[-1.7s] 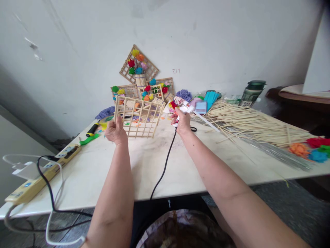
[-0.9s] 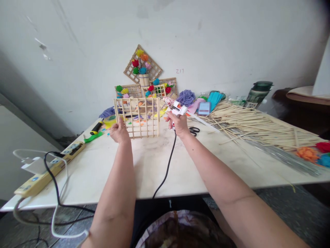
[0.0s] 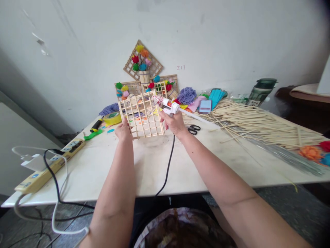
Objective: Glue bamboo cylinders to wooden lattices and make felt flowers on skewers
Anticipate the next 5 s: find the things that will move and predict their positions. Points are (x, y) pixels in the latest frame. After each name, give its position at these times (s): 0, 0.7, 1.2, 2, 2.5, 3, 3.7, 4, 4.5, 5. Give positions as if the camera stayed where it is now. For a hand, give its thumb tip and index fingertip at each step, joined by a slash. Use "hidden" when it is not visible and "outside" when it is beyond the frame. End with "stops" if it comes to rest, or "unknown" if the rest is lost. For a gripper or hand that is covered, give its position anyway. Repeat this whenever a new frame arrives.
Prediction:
white patterned glue gun: (168, 105) (170, 105) (165, 111) stops
left hand: (125, 116)/(128, 124) (123, 116)/(127, 124) (119, 114)/(121, 124) (118, 114)/(120, 124) (118, 114)/(121, 122) stops
right hand: (158, 111)/(162, 114) (162, 113)/(166, 118) (160, 121)/(165, 123) (161, 123)/(165, 122) stops

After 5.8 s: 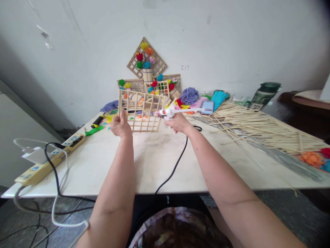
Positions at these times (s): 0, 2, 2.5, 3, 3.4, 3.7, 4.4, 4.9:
wooden lattice with bamboo cylinder: (141, 112) hidden (137, 112) (139, 111) (139, 110) (140, 110) (152, 112) (151, 113)
white patterned glue gun: (168, 112) (167, 111) (185, 101) (180, 108) (175, 112) (175, 113) (185, 110) (184, 111)
right hand: (166, 123)/(164, 121) (166, 121)/(163, 119) (175, 104)/(175, 108) (170, 113)/(172, 113) (165, 117)/(167, 117) (164, 116)/(168, 116) (174, 116)/(178, 114) (174, 118)/(177, 115)

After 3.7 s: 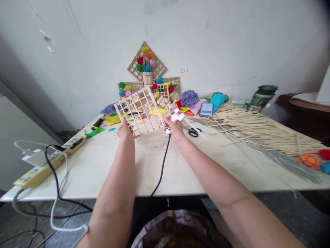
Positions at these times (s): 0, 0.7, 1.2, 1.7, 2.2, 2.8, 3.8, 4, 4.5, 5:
wooden lattice with bamboo cylinder: (140, 112) (152, 114) (151, 115) (152, 115) (153, 111) (153, 109) (147, 108) (144, 109) (139, 111) (147, 106)
white patterned glue gun: (175, 115) (185, 112) (184, 114) (183, 114) (184, 114) (184, 113) (183, 107) (182, 105) (178, 105) (185, 105)
left hand: (124, 116)/(128, 124) (131, 112)/(136, 118) (132, 118)/(124, 108) (132, 115)/(129, 109) (132, 112)/(128, 108) (132, 112)/(133, 117) (126, 114)/(136, 119) (126, 115)/(135, 119) (125, 115)/(136, 114) (126, 115)/(134, 117)
right hand: (164, 118)/(168, 118) (174, 118)/(178, 116) (174, 120)/(177, 117) (176, 119)/(176, 117) (180, 110)/(178, 114) (181, 110)/(179, 115) (177, 105)/(175, 112) (174, 105)/(172, 113) (169, 106)/(167, 114) (178, 104)/(174, 111)

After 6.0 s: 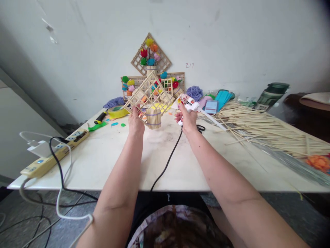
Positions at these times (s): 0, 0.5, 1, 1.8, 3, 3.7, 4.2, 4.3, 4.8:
wooden lattice with bamboo cylinder: (150, 99) (149, 103) (142, 104) stops
white patterned glue gun: (189, 103) (173, 108) (162, 116) (161, 117) stops
right hand: (180, 103)/(180, 109) (163, 112)/(165, 116) (155, 122)/(158, 125) (154, 124)/(155, 122) (153, 124)/(151, 117) (153, 125)/(152, 117) (154, 124)/(153, 119) stops

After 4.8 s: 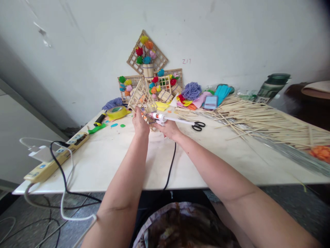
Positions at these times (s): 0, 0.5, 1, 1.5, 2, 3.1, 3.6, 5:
white patterned glue gun: (158, 117) (157, 118) (160, 114) (173, 106) (179, 103) (177, 104) (178, 106) (184, 103)
left hand: (137, 107)/(140, 105) (137, 107)/(140, 105) (130, 107)/(134, 105) (120, 110)/(129, 107) (122, 114)/(130, 111) (121, 114)/(128, 109) (119, 114)/(125, 109) (120, 113)/(129, 110)
right hand: (152, 124)/(152, 120) (153, 125)/(154, 125) (155, 122)/(156, 120) (165, 111)/(167, 114) (171, 110)/(173, 115) (170, 115)/(173, 116) (172, 117)/(176, 120) (175, 108)/(177, 112)

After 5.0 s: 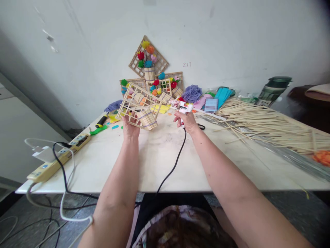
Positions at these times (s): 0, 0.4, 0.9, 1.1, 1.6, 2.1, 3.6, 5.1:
wooden lattice with bamboo cylinder: (139, 107) (137, 110) (137, 112) (137, 112) (137, 110) (138, 108) (133, 106) (132, 121)
white patterned glue gun: (183, 106) (176, 112) (166, 118) (166, 118) (166, 118) (167, 117) (170, 118) (178, 115)
left hand: (121, 116)/(129, 112) (123, 114)/(130, 112) (125, 113)/(131, 114) (125, 113)/(131, 113) (125, 113)/(131, 112) (126, 112)/(131, 111) (114, 120)/(121, 114) (119, 121)/(122, 123)
right hand: (174, 111)/(176, 114) (168, 116)/(169, 116) (159, 122)/(158, 124) (158, 122)/(158, 122) (158, 121)/(157, 122) (158, 120)/(157, 121) (166, 126)/(167, 122) (172, 122)/(173, 119)

